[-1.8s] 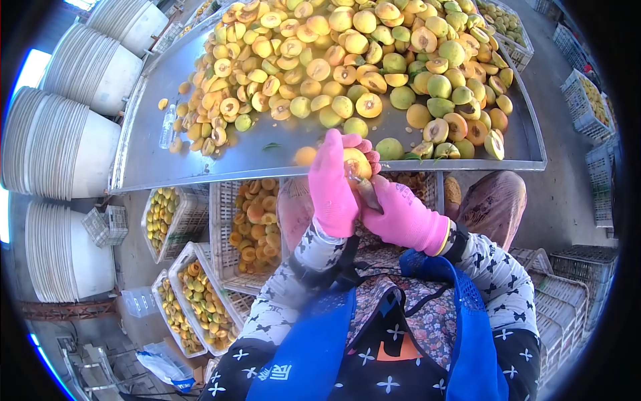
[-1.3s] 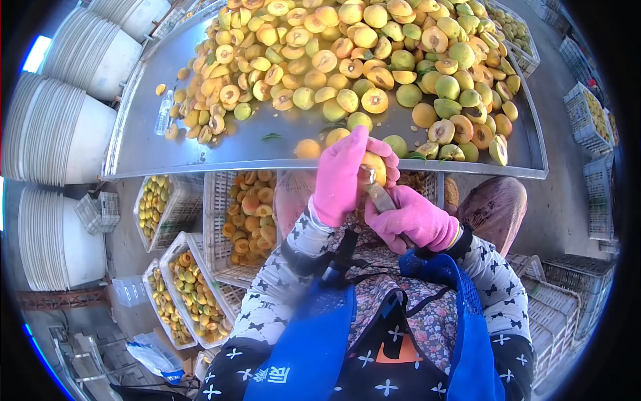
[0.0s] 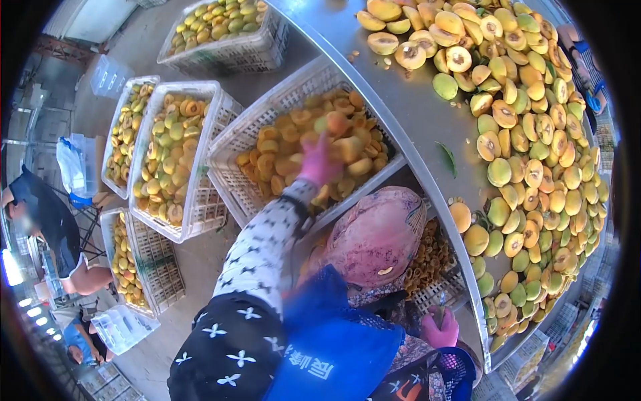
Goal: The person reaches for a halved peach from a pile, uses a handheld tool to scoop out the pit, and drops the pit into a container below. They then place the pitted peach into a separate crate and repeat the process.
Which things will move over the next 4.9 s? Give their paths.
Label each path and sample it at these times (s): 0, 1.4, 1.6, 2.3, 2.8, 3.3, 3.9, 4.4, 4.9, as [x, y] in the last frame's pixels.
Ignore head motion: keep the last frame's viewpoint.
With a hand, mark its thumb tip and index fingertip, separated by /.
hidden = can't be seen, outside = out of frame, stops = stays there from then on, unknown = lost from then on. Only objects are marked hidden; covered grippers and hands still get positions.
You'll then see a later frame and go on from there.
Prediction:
metal pitting tool: [440, 313] [438, 315] [469, 319] [507, 315] [507, 336] [509, 337] [505, 335] [506, 334] [511, 345]
yellow peach half: hidden hidden hidden hidden hidden hidden hidden [573, 257] [528, 338]
left hand: [341, 169]/[329, 133] [292, 140]/[297, 135] [371, 32]/[364, 12] [510, 111]/[509, 84] [584, 185]/[589, 163] [584, 188]/[580, 160] [581, 246]/[586, 224] [577, 262]/[579, 249] [543, 328]/[547, 321]
right hand: [430, 316]/[436, 311] [425, 323]/[435, 311] [454, 326]/[460, 309] [497, 322]/[501, 308] [498, 340]/[505, 326] [503, 345]/[508, 330] [497, 343]/[502, 330] [499, 344]/[503, 329] [500, 348]/[519, 345]

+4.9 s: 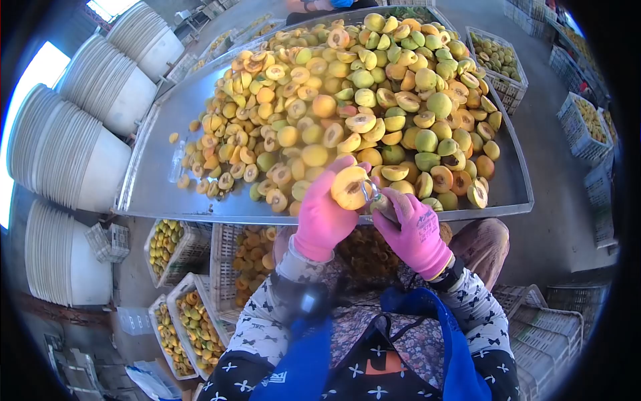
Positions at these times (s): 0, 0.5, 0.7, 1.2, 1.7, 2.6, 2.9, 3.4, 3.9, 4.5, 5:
metal pitting tool: [381, 204] [376, 215] [373, 223] [368, 227] [356, 233] [400, 269] [398, 252] [405, 252] [384, 212] [377, 225] [369, 236]
yellow peach half: [351, 187] [354, 212] [352, 215] [349, 224] [346, 209] [279, 272] hidden hidden hidden hidden hidden
yellow peach half: [276, 200] [276, 200] [276, 200] [276, 200] [276, 200] [276, 200] [276, 200] [279, 199] [358, 223] stops
left hand: [328, 174]/[351, 158] [355, 204]/[354, 182] [352, 202]/[353, 187] [353, 212]/[348, 199] [325, 188]/[345, 189] [282, 243]/[287, 237] [277, 201]/[264, 185] [273, 198]/[279, 182] [362, 219]/[365, 195] [346, 199]/[355, 189] [354, 204]/[356, 192]
right hand: [379, 217]/[385, 193] [380, 228]/[384, 209] [376, 237]/[381, 222] [370, 248]/[373, 233] [349, 251]/[355, 242] [399, 283]/[406, 272] [395, 260]/[403, 250] [405, 269]/[409, 259] [371, 224]/[382, 213] [373, 242]/[382, 224] [366, 249]/[372, 228]

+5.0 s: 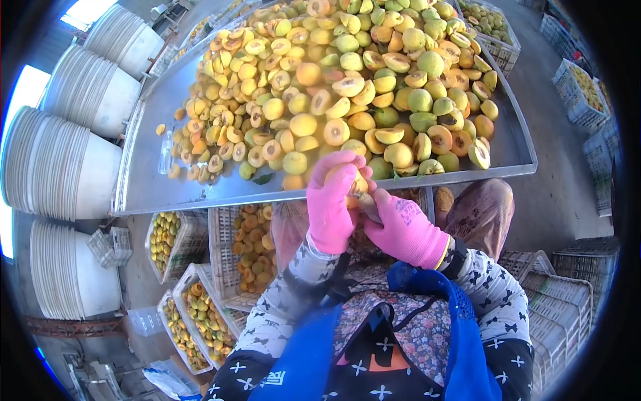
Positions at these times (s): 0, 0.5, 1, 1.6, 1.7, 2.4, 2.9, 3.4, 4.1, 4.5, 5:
metal pitting tool: [368, 204] [359, 208] [372, 228] [406, 223] [412, 219] [380, 173] [377, 178] [373, 200] [357, 203] [355, 207] [363, 230]
yellow peach half: [337, 131] [337, 131] [337, 131] [335, 128] [341, 128] [359, 160] [359, 173] [363, 176] [347, 175] [346, 176] [344, 197]
left hand: [348, 169]/[349, 156] [327, 157]/[350, 162] [346, 158]/[369, 178] [343, 130]/[325, 122] [354, 137]/[330, 123] [355, 149]/[354, 131] [368, 174]/[361, 138] [350, 152]/[359, 144] [326, 152]/[344, 154] [327, 157]/[346, 159] [329, 166]/[357, 185]
right hand: [366, 218]/[371, 195] [356, 227]/[364, 210] [370, 255]/[374, 253] [411, 237]/[415, 223] [410, 237]/[415, 219] [375, 190]/[382, 164] [381, 192]/[384, 166] [367, 216]/[372, 199] [351, 223]/[359, 213] [349, 226]/[356, 220] [362, 255]/[359, 253]

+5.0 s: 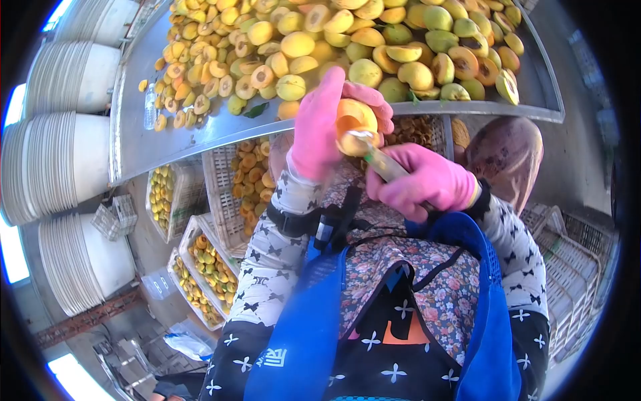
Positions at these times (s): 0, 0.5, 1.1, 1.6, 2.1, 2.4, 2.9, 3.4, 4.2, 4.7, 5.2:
metal pitting tool: [384, 164] [428, 137] [346, 112] [363, 108] [355, 132] [351, 134] [363, 150] [381, 171] [441, 152] [377, 101] [376, 119]
yellow peach half: hidden hidden [308, 96] [335, 95] [328, 102] [329, 104] [341, 120] [356, 129] hidden hidden hidden
yellow peach half: [297, 44] [297, 44] [297, 44] [297, 44] [297, 44] [297, 44] [297, 44] [297, 44] [280, 38] [335, 89] [355, 103]
left hand: [336, 79]/[373, 105] [246, 82]/[238, 79] [290, 81]/[303, 61] [329, 85]/[328, 59] [284, 64]/[330, 66] [292, 76]/[333, 83] [309, 79]/[353, 98] [358, 95]/[378, 121] [286, 35]/[280, 23] [300, 62]/[338, 49] [323, 60]/[349, 62]
right hand: [385, 199]/[380, 195] [428, 157]/[435, 144] [343, 139]/[341, 102] [368, 129]/[368, 100] [349, 157]/[353, 131] [352, 153]/[353, 133] [355, 180]/[354, 177] [376, 199]/[373, 197] [437, 170]/[439, 140] [371, 123]/[370, 73] [382, 138]/[387, 117]

